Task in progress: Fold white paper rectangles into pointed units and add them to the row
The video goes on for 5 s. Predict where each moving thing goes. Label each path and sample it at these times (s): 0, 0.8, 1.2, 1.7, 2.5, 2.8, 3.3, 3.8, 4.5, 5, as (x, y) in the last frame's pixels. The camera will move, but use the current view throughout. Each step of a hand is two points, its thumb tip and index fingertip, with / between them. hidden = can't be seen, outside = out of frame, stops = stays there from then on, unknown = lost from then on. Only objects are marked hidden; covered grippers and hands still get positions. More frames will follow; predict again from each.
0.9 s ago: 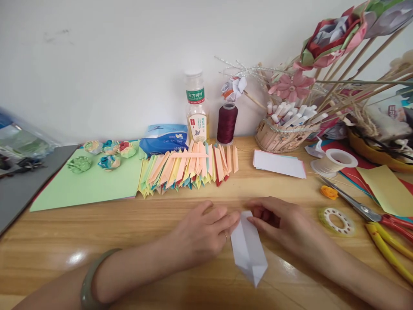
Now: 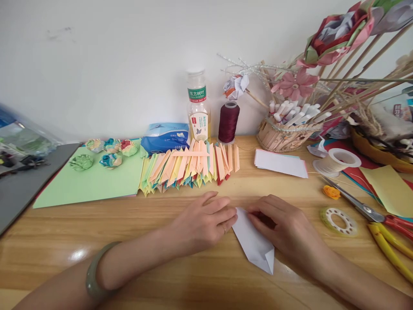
white paper rectangle: (252, 240) (252, 243) (255, 234) (240, 205) stops
left hand: (232, 222)/(239, 216) (231, 224)/(239, 219) (229, 222)/(234, 218) (227, 214)/(223, 218) (230, 210)/(229, 217) (229, 211)/(229, 215) (229, 207)/(227, 212) (225, 207)/(226, 212) (235, 209)/(243, 210) (229, 214)/(231, 214)
right hand: (253, 212)/(247, 217) (259, 225)/(249, 229) (280, 212)/(280, 225) unknown

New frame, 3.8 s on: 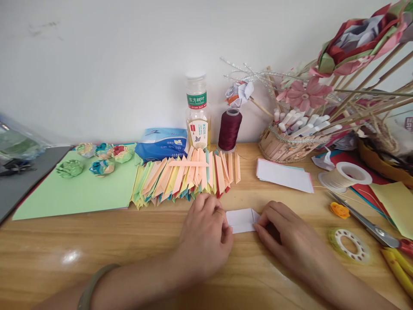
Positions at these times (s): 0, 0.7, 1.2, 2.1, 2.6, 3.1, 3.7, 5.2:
white paper rectangle: (239, 220) (239, 219) (242, 222) (239, 246) (241, 232) (242, 231) (241, 227) (245, 227)
left hand: (224, 225)/(225, 230) (235, 228)/(244, 229) (228, 236)/(231, 234) (234, 236)/(246, 220) (224, 226)/(226, 231) (224, 233)/(230, 232) (226, 231)/(227, 237) (232, 228)/(239, 228)
right hand: (259, 222)/(263, 230) (263, 224)/(258, 231) (277, 234)/(253, 234) (261, 239)/(243, 231) (265, 239)/(253, 234) (266, 233)/(255, 232) (261, 228)/(259, 235) (270, 232)/(253, 228)

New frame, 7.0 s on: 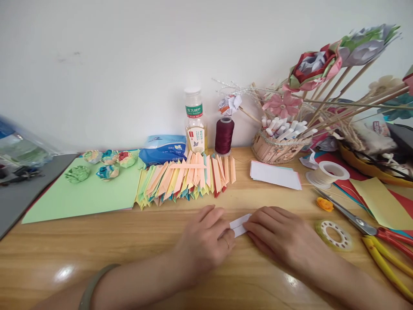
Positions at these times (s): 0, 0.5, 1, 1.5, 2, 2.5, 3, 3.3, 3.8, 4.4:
white paper rectangle: (239, 226) (236, 225) (235, 225) (237, 225) (232, 222) (237, 237) (244, 235) (188, 156) (182, 166) (182, 166)
left hand: (235, 234)/(232, 237) (227, 226)/(227, 232) (224, 219)/(221, 222) (223, 221)/(222, 223) (227, 223)/(226, 221) (238, 236)/(235, 239) (233, 235)/(225, 245) (182, 174)/(175, 183) (200, 191)/(186, 203) (242, 265)/(234, 255)
right hand: (252, 234)/(247, 233) (244, 217)/(244, 225) (245, 216)/(247, 223) (253, 212)/(253, 217) (247, 218)/(251, 223) (243, 241)/(240, 246) (263, 234)/(265, 243) (288, 186)/(286, 191) (284, 187)/(280, 178) (292, 189)/(284, 185)

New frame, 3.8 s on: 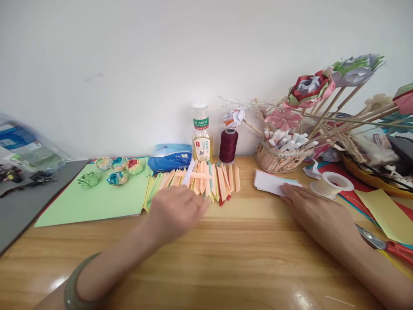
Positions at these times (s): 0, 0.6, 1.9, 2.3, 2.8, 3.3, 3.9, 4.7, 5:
white paper rectangle: (276, 184) (278, 186) (245, 234) stops
left hand: (207, 200)/(193, 211) (248, 275)/(240, 265) (221, 238)/(225, 243) (220, 234)/(224, 241) (221, 231)/(224, 238) (223, 236)/(226, 242) (223, 238)/(225, 242) (221, 234)/(224, 237) (222, 232)/(225, 238)
right hand: (288, 197)/(284, 188) (295, 200)/(288, 195) (265, 227)/(265, 226) (263, 225)/(266, 229) (264, 228)/(265, 232) (265, 229)/(262, 223) (264, 227)/(262, 226) (262, 228)/(265, 231) (261, 228)/(266, 231)

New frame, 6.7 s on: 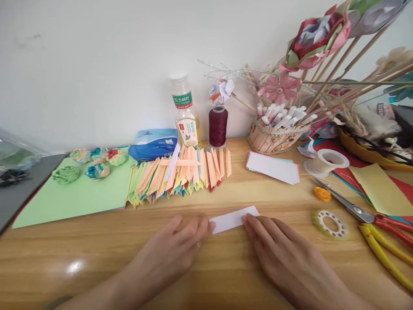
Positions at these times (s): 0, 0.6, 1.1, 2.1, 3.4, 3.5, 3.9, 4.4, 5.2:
white paper rectangle: (234, 220) (233, 216) (233, 219) (240, 234) (232, 214) (233, 214) (229, 212) (230, 211) (232, 208)
left hand: (199, 241)/(213, 227) (231, 240)/(235, 230) (202, 237)/(209, 228) (229, 226)/(233, 224) (218, 246)/(219, 243) (216, 251)/(221, 244) (212, 262)/(221, 246) (211, 264)/(223, 247) (220, 243)/(223, 239)
right hand: (272, 245)/(245, 223) (266, 240)/(245, 226) (280, 240)/(253, 222) (281, 225)/(256, 214) (238, 237)/(231, 238) (237, 237)/(230, 238) (237, 233)/(231, 239) (233, 225)/(236, 233) (233, 223)/(238, 231)

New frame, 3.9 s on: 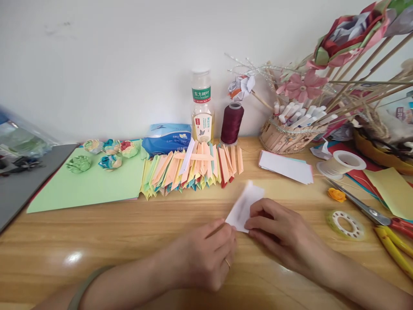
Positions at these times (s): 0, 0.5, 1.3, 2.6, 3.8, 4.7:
white paper rectangle: (245, 208) (246, 207) (246, 205) (264, 253) stops
left hand: (230, 255)/(237, 241) (229, 256)/(238, 241) (235, 238)/(237, 235) (232, 236)/(241, 227) (233, 235)/(240, 227) (231, 230)/(242, 222)
right hand: (253, 228)/(247, 234) (249, 221)/(251, 229) (247, 219)/(253, 227) (255, 216)/(258, 220) (266, 234)/(250, 234) (287, 249)/(294, 258)

